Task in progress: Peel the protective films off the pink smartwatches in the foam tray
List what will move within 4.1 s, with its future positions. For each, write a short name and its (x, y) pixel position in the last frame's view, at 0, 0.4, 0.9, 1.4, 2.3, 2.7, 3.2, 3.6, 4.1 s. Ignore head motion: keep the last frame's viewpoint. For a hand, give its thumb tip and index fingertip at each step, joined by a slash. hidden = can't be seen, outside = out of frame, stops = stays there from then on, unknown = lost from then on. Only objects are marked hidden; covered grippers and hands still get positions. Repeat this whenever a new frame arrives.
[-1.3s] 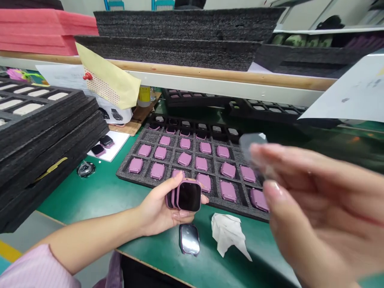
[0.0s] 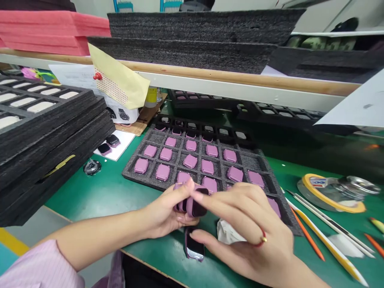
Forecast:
pink smartwatch: (198, 202) (201, 201) (247, 151) (256, 160) stops
pink smartwatch: (185, 203) (181, 201) (182, 190) (197, 197) (197, 201) (198, 201) (199, 204) (205, 177) (249, 144)
pink smartwatch: (179, 205) (175, 203) (179, 201) (182, 200) (179, 203) (180, 204) (179, 204) (182, 199) (191, 207)
left hand: (198, 178)/(202, 203) (196, 174)/(200, 199) (191, 176)/(195, 188) (199, 172)/(211, 195) (201, 179)/(216, 197) (197, 175)/(207, 201) (196, 173)/(205, 204) (202, 176)/(200, 191) (205, 178)/(212, 214)
right hand: (193, 221)/(192, 196) (194, 214)/(199, 183) (237, 155)/(239, 150) (211, 203)/(215, 182) (243, 170)/(248, 165) (224, 231)/(200, 223) (193, 218)/(200, 188) (204, 181)/(205, 164) (248, 138)/(245, 137)

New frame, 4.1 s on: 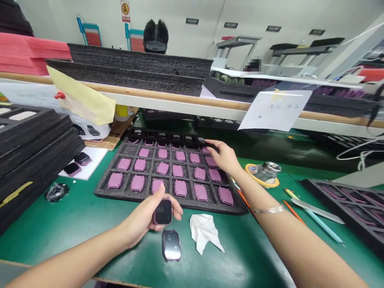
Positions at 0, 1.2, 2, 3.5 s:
pink smartwatch: (163, 212) (173, 204) (175, 208) (193, 145)
left hand: (170, 182)/(181, 213) (162, 178)/(180, 197) (161, 178)/(178, 203) (159, 178)/(165, 185)
right hand: (204, 145)/(202, 144) (190, 173)/(193, 180) (189, 224)/(167, 221) (173, 183)/(173, 185)

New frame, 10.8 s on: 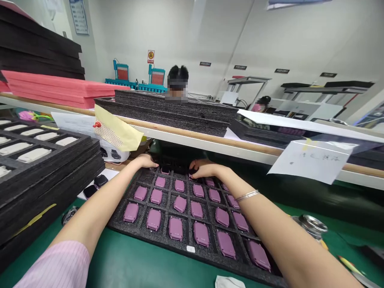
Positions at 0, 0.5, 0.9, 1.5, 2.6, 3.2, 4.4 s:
stack of pink smartwatches: (193, 171) (192, 183) outside (247, 271) (217, 272) (217, 273) (207, 278)
left hand: (158, 164)/(155, 162) (171, 169)/(168, 164) (172, 170)/(169, 167) (198, 218)/(196, 226) (208, 241)/(217, 247) (198, 235)/(213, 240) outside/(225, 265)
right hand: (188, 172)/(189, 169) (189, 189)/(189, 176) outside/(163, 267) (238, 279)/(248, 242) (197, 275)/(209, 217) outside/(210, 218) (223, 261)/(193, 212)

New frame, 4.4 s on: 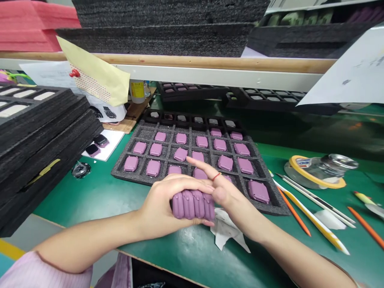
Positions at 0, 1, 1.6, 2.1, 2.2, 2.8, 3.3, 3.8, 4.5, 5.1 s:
stack of pink smartwatches: (193, 206) (203, 198) (198, 202) (190, 200) (191, 200) (195, 205) (188, 198) (181, 197) (174, 197) (176, 198)
pink smartwatch: hidden hidden hidden hidden hidden hidden (201, 199) (195, 196) (191, 199) (194, 200)
clear protective film: hidden hidden hidden hidden hidden hidden hidden (215, 183) (185, 166) (197, 207)
left hand: (217, 226)/(213, 195) (203, 200)/(203, 194) (211, 211)/(206, 190) (215, 223)/(206, 190) (215, 225)/(205, 187) (206, 217)/(213, 193) (199, 190)/(208, 186) (183, 183)/(207, 191) (174, 180)/(206, 190) (177, 184)/(203, 189)
right hand: (208, 190)/(186, 156) (187, 207)/(211, 149) (185, 208)/(202, 157) (182, 235)/(200, 172) (206, 240)/(214, 158) (186, 210)/(186, 158) (183, 208)/(189, 157) (225, 180)/(232, 188) (191, 212)/(193, 180) (234, 234)/(206, 221)

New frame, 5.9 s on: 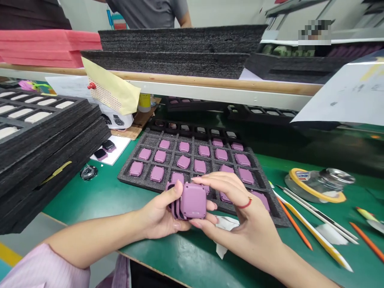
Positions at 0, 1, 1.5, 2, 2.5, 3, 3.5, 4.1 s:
stack of pink smartwatches: (176, 201) (177, 207) (173, 193) (176, 193) (178, 196) (173, 194) (166, 181) (177, 195)
pink smartwatch: (194, 201) (150, 141) stops
pink smartwatch: hidden (188, 207) (180, 191) (184, 194) (186, 196) (190, 201) (202, 178) (185, 193)
left hand: (183, 180)/(209, 204) (186, 186)/(200, 199) (176, 169)/(188, 189) (180, 171)/(195, 187) (184, 173)/(193, 190) (185, 176)/(191, 198) (176, 169)/(175, 174) (185, 171)/(195, 194)
right hand: (193, 211)/(195, 183) (158, 140)/(156, 138) (181, 200)/(185, 200) (217, 171)/(224, 162) (206, 207)/(192, 202) (182, 210)/(183, 181) (197, 187)/(196, 170) (188, 201)/(193, 199)

